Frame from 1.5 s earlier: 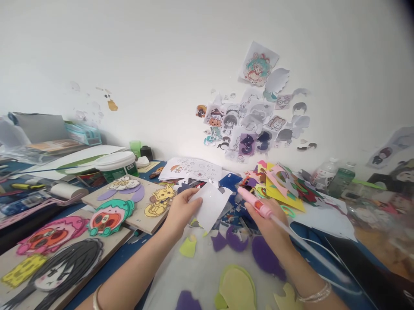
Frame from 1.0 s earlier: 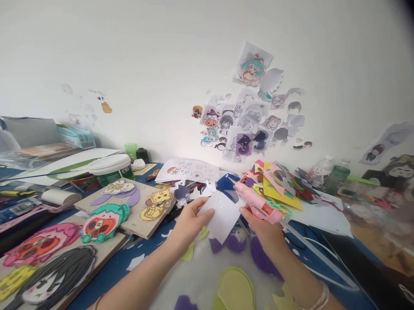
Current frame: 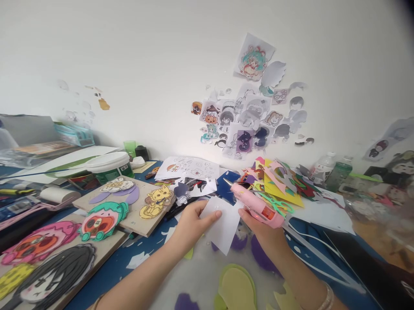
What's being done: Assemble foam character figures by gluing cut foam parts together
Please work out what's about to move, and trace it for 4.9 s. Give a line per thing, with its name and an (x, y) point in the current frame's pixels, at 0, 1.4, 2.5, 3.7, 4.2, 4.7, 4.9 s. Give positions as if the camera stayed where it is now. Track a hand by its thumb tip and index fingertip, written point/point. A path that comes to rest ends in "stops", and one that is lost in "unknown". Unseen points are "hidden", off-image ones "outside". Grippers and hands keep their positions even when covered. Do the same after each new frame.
left hand: (222, 210)/(220, 214) (223, 210)/(218, 204) (219, 205)/(218, 206) (205, 197)/(208, 206) (208, 202)/(212, 212) (206, 199)/(206, 206) (208, 199)/(210, 195)
right hand: (241, 206)/(245, 207) (240, 208)/(242, 207) (240, 206)/(242, 208) (244, 203)/(246, 199) (244, 203)/(246, 200) stops

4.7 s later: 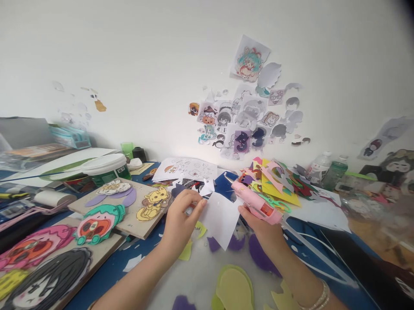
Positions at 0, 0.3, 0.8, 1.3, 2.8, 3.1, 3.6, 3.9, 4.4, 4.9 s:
pink hot glue gun: (256, 201) (257, 200) (260, 200) (262, 197) (263, 191) (263, 190) (264, 192) (264, 191) (264, 192) (257, 198)
white paper piece: (221, 220) (221, 218) (223, 215) (225, 214) (214, 212) stops
pale yellow foam body cutout: (234, 292) (234, 292) (234, 292) (234, 292) (234, 292) (234, 292) (241, 302) (240, 304) (232, 304) (229, 249)
left hand: (203, 200)/(203, 208) (205, 200)/(207, 196) (195, 190)/(190, 206) (210, 207)/(208, 212) (247, 260)/(238, 269) (240, 247)/(242, 263) (244, 309)/(253, 294) outside/(257, 292) (225, 278)/(242, 288) (222, 229)/(212, 234)
right hand: (242, 204)/(243, 201) (242, 203)/(245, 202) (244, 203)/(248, 205) (245, 200)/(248, 204) (251, 195)/(251, 196) (250, 195)/(249, 197) (251, 194)/(249, 195) (251, 194)/(250, 194) (251, 194)/(250, 196) (244, 201)/(243, 205)

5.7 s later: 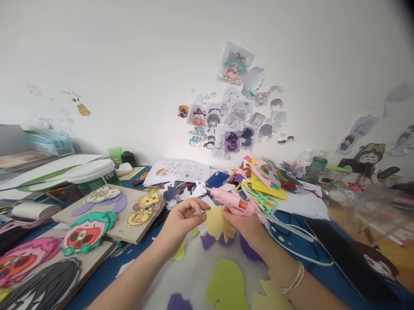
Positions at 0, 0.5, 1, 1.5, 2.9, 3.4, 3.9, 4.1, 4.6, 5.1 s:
pink hot glue gun: (234, 202) (242, 194) (236, 197) (239, 197) (236, 210) (237, 210) (239, 207) (238, 207) (240, 205) (242, 204)
pale yellow foam body cutout: (219, 223) (221, 217) (219, 222) (205, 217) (196, 213) (199, 219) (199, 221) (198, 221) (198, 219) (199, 217)
left hand: (209, 214)/(200, 216) (216, 226)/(217, 207) (218, 238)/(222, 206) (197, 209)/(213, 200) (191, 195)/(210, 202) (195, 197)/(213, 213) (196, 197)/(216, 215) (196, 197)/(215, 213) (195, 197)/(215, 212) (194, 198)/(212, 204)
right hand: (224, 209)/(226, 206) (228, 206)/(230, 202) (223, 208)/(226, 204) (230, 203)/(229, 206) (231, 211)/(238, 222) (231, 209)/(236, 217) (233, 206)/(236, 218) (232, 208)/(234, 219) (234, 205)/(242, 216) (236, 204)/(242, 214)

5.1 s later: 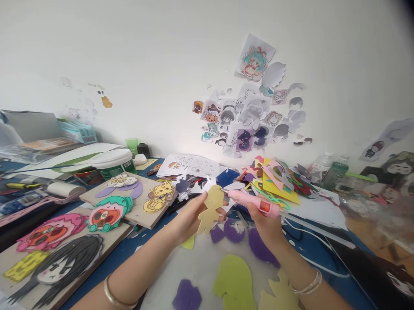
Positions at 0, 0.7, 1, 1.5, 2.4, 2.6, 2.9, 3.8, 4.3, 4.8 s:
pink hot glue gun: (254, 202) (257, 201) (255, 202) (251, 204) (248, 212) (247, 213) (248, 215) (248, 213) (251, 209) (254, 207)
pale yellow foam body cutout: (212, 210) (211, 206) (211, 206) (208, 204) (206, 203) (208, 204) (211, 207) (209, 206) (210, 207) (213, 211)
left hand: (207, 191)/(224, 199) (205, 189)/(221, 191) (205, 188)/(220, 193) (202, 185)/(215, 190) (200, 183)/(214, 184) (202, 186)/(216, 186) (207, 190)/(222, 194) (203, 188)/(220, 191) (204, 188)/(219, 194) (210, 193)/(223, 201)
right hand: (248, 201)/(253, 213) (252, 200)/(254, 211) (250, 201)/(254, 212) (245, 203)/(251, 213) (241, 212)/(244, 221) (240, 213)/(247, 224) (241, 214)/(253, 225) (242, 212)/(256, 223) (245, 208)/(252, 220) (248, 207)/(252, 219)

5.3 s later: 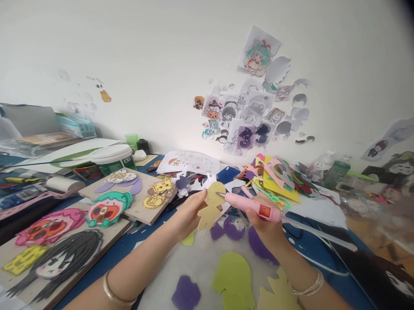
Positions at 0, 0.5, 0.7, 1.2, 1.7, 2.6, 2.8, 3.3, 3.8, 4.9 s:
pink hot glue gun: (253, 207) (254, 206) (253, 207) (254, 207) (258, 204) (254, 194) (249, 197) (271, 206) stops
pale yellow foam body cutout: (212, 207) (210, 204) (209, 203) (209, 203) (212, 206) (210, 203) (209, 203) (209, 202) (227, 209) (263, 181)
left hand: (208, 187)/(221, 199) (206, 185)/(219, 196) (204, 184)/(219, 192) (204, 183)/(220, 191) (209, 191)/(223, 197) (205, 185)/(219, 191) (204, 183)/(218, 188) (207, 184)/(220, 190) (230, 221)/(229, 194) (226, 289)/(228, 256)
right hand: (246, 205)/(257, 218) (248, 204)/(260, 218) (245, 205)/(260, 219) (246, 206)/(263, 220) (249, 202)/(262, 217) (260, 197)/(258, 190) (260, 197)/(252, 193) (228, 225)/(230, 230) (239, 203)/(239, 203) (286, 177)/(285, 179)

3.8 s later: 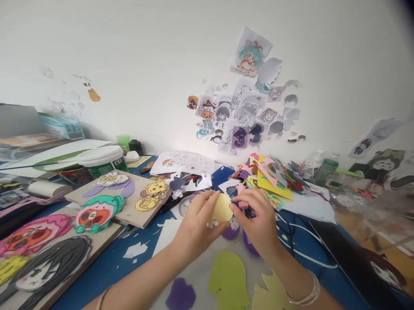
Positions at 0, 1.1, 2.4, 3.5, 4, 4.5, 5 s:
pale yellow foam body cutout: (221, 209) (256, 180) (223, 231) (220, 226) (222, 224) (223, 224) (221, 218)
lime green foam hair piece: (228, 275) (230, 275) (219, 207) (220, 211) (222, 209) (224, 210) (221, 205)
left hand: (224, 221)/(223, 194) (221, 290)/(223, 257) (218, 201)/(220, 202) (218, 203)/(223, 204) (221, 203)/(224, 206) (223, 205)/(227, 208) (218, 198)/(222, 197)
right hand: (233, 203)/(233, 203) (278, 176)/(277, 178) (234, 211)/(240, 218) (231, 202)/(231, 208) (231, 201)/(231, 207) (230, 200)/(230, 205) (231, 207)/(229, 197)

